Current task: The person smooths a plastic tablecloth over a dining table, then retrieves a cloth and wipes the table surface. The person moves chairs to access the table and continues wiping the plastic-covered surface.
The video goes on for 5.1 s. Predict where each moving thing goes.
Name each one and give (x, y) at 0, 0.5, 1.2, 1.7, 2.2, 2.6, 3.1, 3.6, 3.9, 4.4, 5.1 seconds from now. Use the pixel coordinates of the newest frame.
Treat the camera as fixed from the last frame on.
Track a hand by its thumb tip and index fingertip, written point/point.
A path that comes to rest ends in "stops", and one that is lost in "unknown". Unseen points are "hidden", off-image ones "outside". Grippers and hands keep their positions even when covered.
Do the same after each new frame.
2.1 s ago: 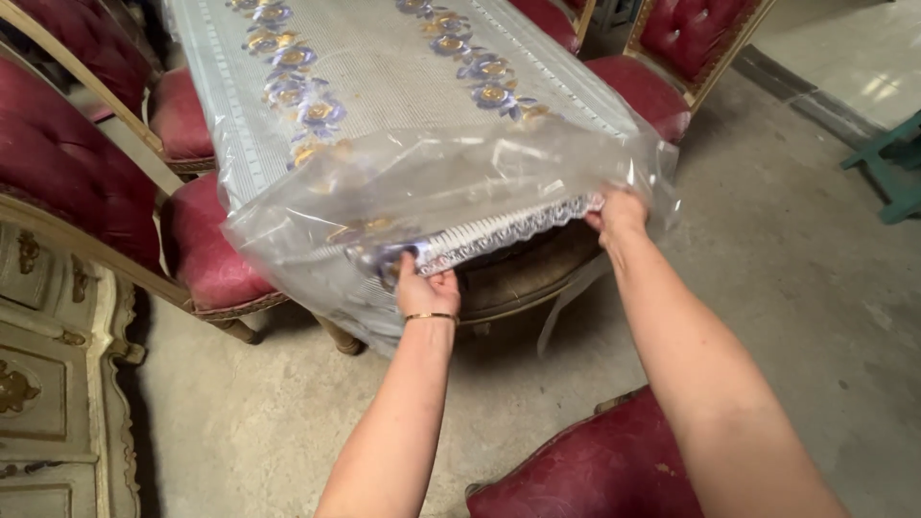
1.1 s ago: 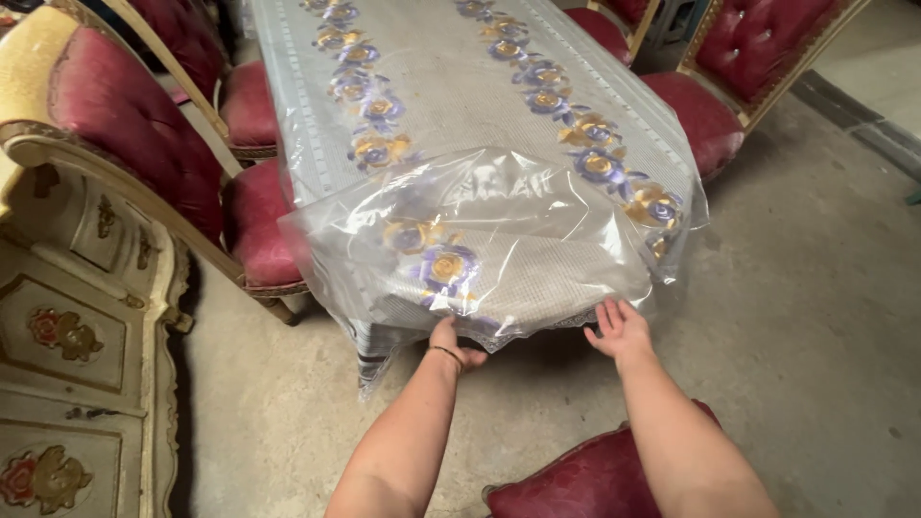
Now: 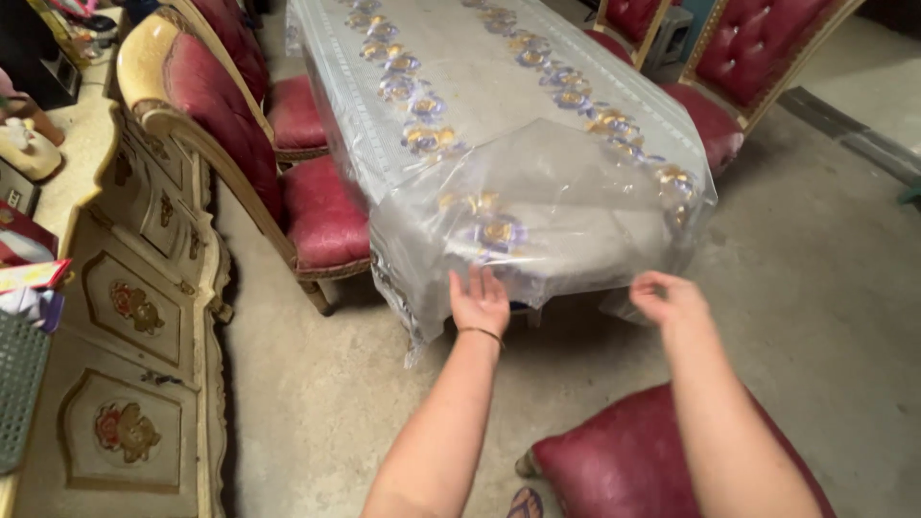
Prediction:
clear plastic table cover: (518, 180) (512, 263) (514, 244) (515, 213) (519, 172) (494, 128) (474, 93) (470, 82) (468, 72) (465, 70) (458, 65)
left hand: (447, 270)/(460, 266) (509, 482)/(517, 473) (446, 498)/(459, 495) (417, 425)/(431, 429) (400, 284)/(408, 284) (446, 212)/(444, 213) (492, 195)/(490, 186) (430, 192)/(417, 169) (430, 193)/(418, 168) (424, 183)/(408, 155) (417, 176)/(404, 146)
right hand: (646, 272)/(647, 274) (652, 402)/(647, 407) (507, 432)/(527, 402) (501, 361)/(515, 334) (565, 313)/(627, 328) (599, 288)/(622, 300) (608, 258)/(635, 273) (502, 225)/(537, 196) (487, 221)/(524, 200) (489, 232)/(521, 200) (492, 230)/(522, 200)

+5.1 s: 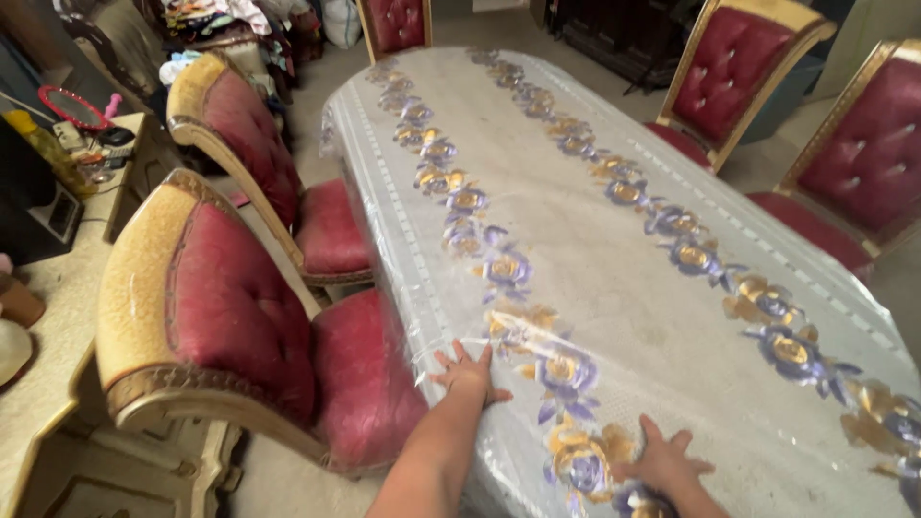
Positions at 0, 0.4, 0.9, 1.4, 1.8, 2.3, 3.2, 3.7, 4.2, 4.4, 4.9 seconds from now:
clear plastic table cover: (576, 259) (581, 273) (580, 278) (588, 281) (586, 273) (589, 277) (598, 257) (645, 277) (668, 267) (685, 258) (727, 239)
left hand: (511, 402)/(487, 344) (545, 438)/(524, 373) outside/(547, 433) (483, 403)/(445, 376) (462, 408)/(461, 422) (480, 399)/(442, 373) (549, 477)/(543, 396) (690, 491)/(661, 414) (684, 517)/(656, 428) (715, 447)/(680, 402) (887, 340)/(847, 307)
right hand: (614, 474)/(648, 419) (614, 490)/(639, 416) (666, 513)/(713, 454) (682, 504)/(725, 445) (608, 442)/(654, 400) (625, 467)/(664, 413) outside/(729, 479) (757, 461)/(757, 402) (793, 485)/(776, 415) (811, 423)/(802, 376) (857, 336)/(853, 315)

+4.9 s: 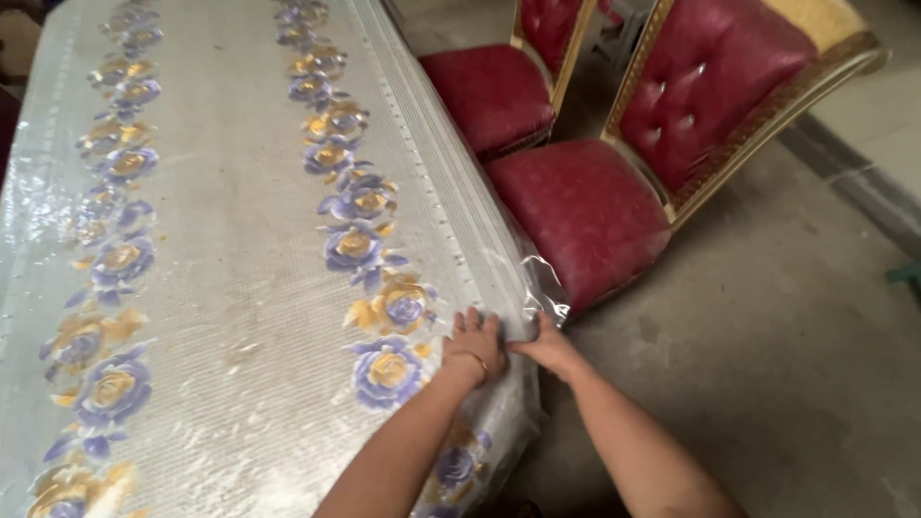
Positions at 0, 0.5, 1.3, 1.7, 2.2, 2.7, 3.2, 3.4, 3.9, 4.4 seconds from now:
clear plastic table cover: (252, 252) (310, 213) (367, 225) (372, 248) (393, 254) (380, 242) (366, 161) (376, 163) (387, 221) (385, 237)
left hand: (503, 357)/(488, 313) (544, 292)/(508, 253) (531, 278)/(497, 248) (532, 276)/(496, 245) (532, 276)/(498, 243) (532, 274)/(498, 245) (541, 275)/(501, 239) (549, 271)/(506, 241) (541, 265)/(504, 241) (538, 274)/(500, 241)
right hand: (510, 342)/(540, 311) (556, 302)/(555, 304) (536, 269)/(537, 277) (519, 289)/(510, 308) (558, 302)/(555, 307) (550, 308)/(556, 309) (536, 280)/(529, 263) (544, 286)/(538, 277) (541, 268)/(541, 266) (549, 267)/(546, 246)

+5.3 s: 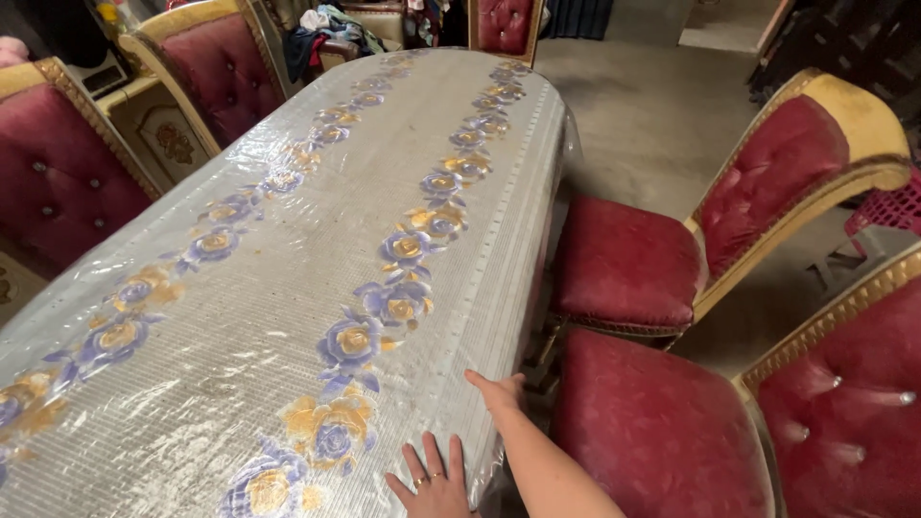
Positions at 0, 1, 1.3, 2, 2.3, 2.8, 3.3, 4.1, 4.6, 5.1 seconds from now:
clear plastic table cover: (317, 266) (258, 336) (267, 315) (259, 402) (259, 402) hidden hidden hidden hidden hidden
left hand: (479, 517)/(451, 440) outside/(346, 512) outside outside unknown
right hand: (467, 377)/(507, 378) outside/(374, 456) outside/(362, 453) outside unknown

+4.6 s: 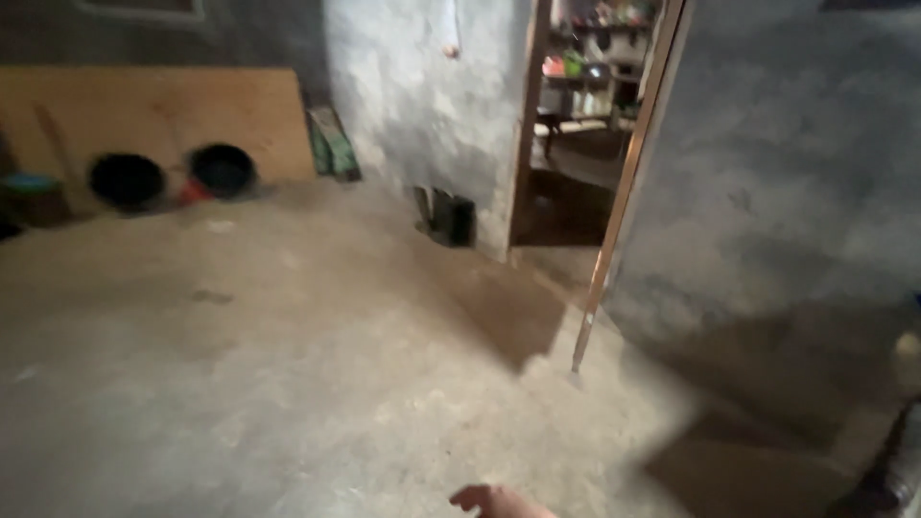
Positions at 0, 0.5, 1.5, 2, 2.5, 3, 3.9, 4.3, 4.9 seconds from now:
left hand: (453, 516)/(440, 481) (464, 348)/(465, 333) (524, 223)/(526, 216) (564, 187)/(567, 184) (576, 173)/(577, 173) (574, 132)/(574, 133) (537, 117)/(527, 113) (532, 117)/(525, 115) (527, 115)/(520, 115)
right hand: outside/(464, 504) (505, 342)/(504, 329) (539, 203)/(541, 199) (580, 176)/(582, 173) (590, 168)/(589, 166) (584, 130)/(582, 127) (543, 109)/(540, 108) (535, 101)/(533, 101) (518, 115)/(516, 112)

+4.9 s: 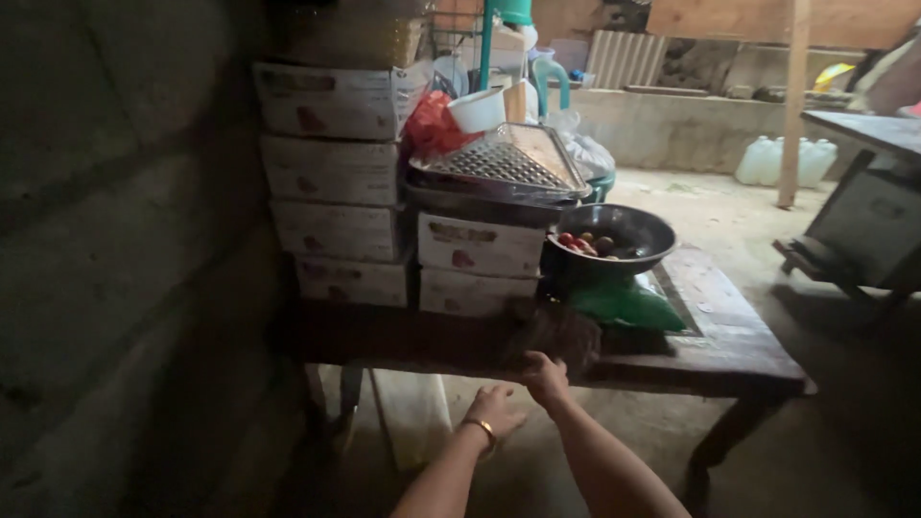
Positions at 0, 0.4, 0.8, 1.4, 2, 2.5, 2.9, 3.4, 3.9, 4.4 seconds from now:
brown plaid rag: (553, 338) (553, 333) (495, 373) outside hidden hidden hidden hidden hidden hidden
left hand: (523, 415)/(508, 387) (494, 414)/(482, 396) (461, 354)/(479, 362) outside unknown
right hand: (513, 376)/(522, 353) (519, 342)/(530, 336) (511, 348)/(493, 342) outside unknown

